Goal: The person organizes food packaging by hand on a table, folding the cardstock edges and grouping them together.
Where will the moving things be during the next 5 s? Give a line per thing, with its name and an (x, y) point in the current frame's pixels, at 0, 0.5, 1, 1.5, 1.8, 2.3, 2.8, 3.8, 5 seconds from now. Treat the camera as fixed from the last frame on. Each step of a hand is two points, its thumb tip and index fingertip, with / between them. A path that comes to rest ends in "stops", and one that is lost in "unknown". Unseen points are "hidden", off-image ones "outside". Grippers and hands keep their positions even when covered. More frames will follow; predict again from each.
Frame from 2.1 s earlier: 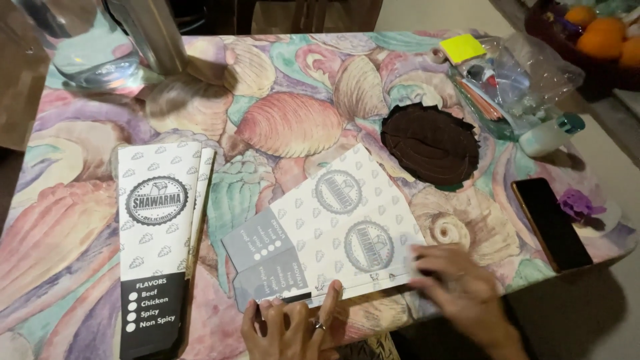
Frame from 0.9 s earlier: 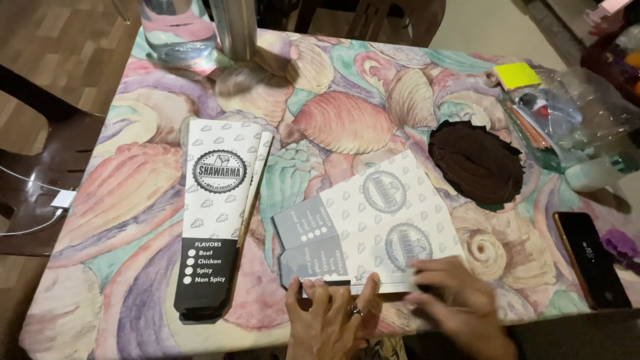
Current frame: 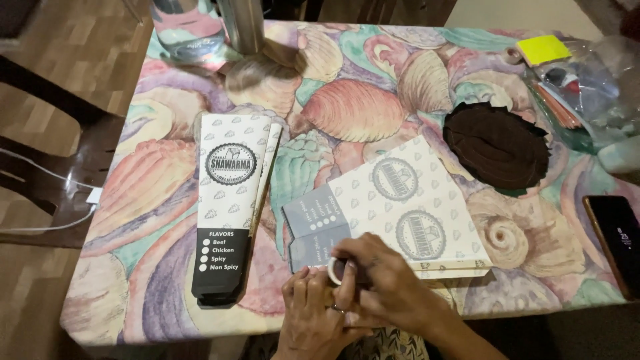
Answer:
shawarma paper wrapper: (385, 222) (387, 226) (384, 225) (386, 227) (383, 224) (385, 223) (384, 221) (383, 243) (380, 227)
small blue and white jar: (341, 270) hidden hidden hidden hidden hidden (263, 268) stops
left hand: (378, 316)/(349, 268) (356, 286)/(346, 264) (315, 278)/(304, 265) (319, 278)/(303, 263) (379, 295)/(367, 279) (283, 275)/(278, 257) (313, 288)/(308, 293) (372, 312)/(361, 292) (371, 290)/(352, 262)
right hand: (337, 287)/(335, 255) (381, 291)/(377, 276) (376, 284)/(375, 274) (375, 286)/(376, 279) (378, 285)/(376, 278) (375, 283)/(377, 274) (376, 283)/(373, 266) (394, 256)/(394, 251) (353, 173)/(353, 171)

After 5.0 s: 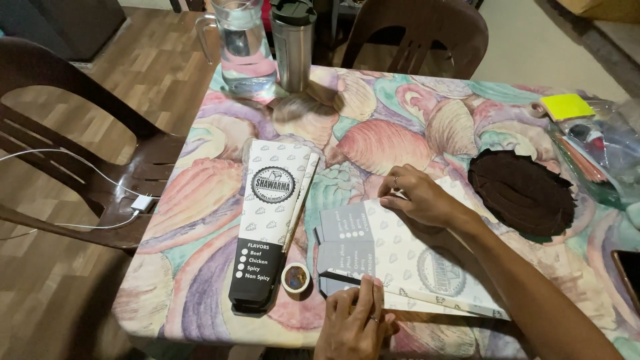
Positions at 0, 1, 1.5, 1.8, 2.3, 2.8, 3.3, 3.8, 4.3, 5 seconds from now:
shawarma paper wrapper: (405, 255) (412, 270) (412, 272) (409, 273) (410, 273) (413, 271) (414, 274) (408, 274) stops
left hand: (395, 312)/(378, 284) (383, 310)/(373, 296) (354, 300)/(362, 283) (349, 299)/(354, 292) (345, 305)/(355, 291) (346, 295)/(354, 288) (357, 298)/(363, 292) (363, 302)/(374, 296) (378, 296)/(381, 296) (440, 354)/(412, 289)
right hand: (381, 203)/(381, 201) (394, 299)/(392, 288) (408, 306)/(405, 294) (452, 319)/(449, 305) (482, 325)/(476, 312) (491, 329)/(481, 310) (477, 320)/(480, 311) (490, 329)/(489, 316) (485, 320)/(487, 314) (485, 328)/(467, 306)

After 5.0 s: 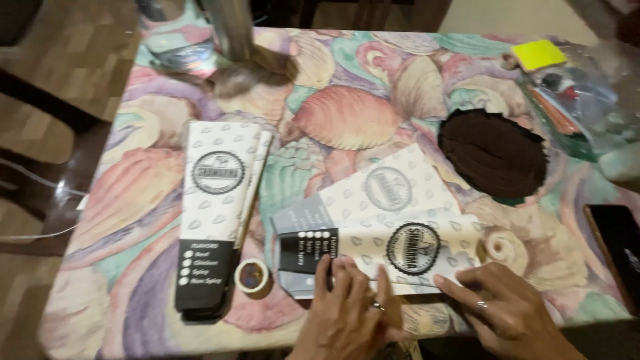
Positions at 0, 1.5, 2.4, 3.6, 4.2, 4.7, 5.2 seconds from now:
shawarma paper wrapper: (378, 254) (403, 251) (374, 249) (366, 256) (371, 254) (377, 252) (382, 249)
small blue and white jar: (253, 277) (252, 237) (338, 245) (413, 227) (413, 228) (438, 220) (463, 212)
left hand: (413, 333)/(383, 268) (384, 320)/(396, 296) (374, 299)/(383, 281) (382, 313)/(389, 271) (391, 301)/(389, 273) unknown
right hand: (459, 300)/(439, 280) (252, 243)/(234, 223) (346, 260)/(327, 233) (409, 238)/(403, 220) (410, 239)/(397, 224) (322, 241)/(310, 230) (456, 226)/(449, 207)

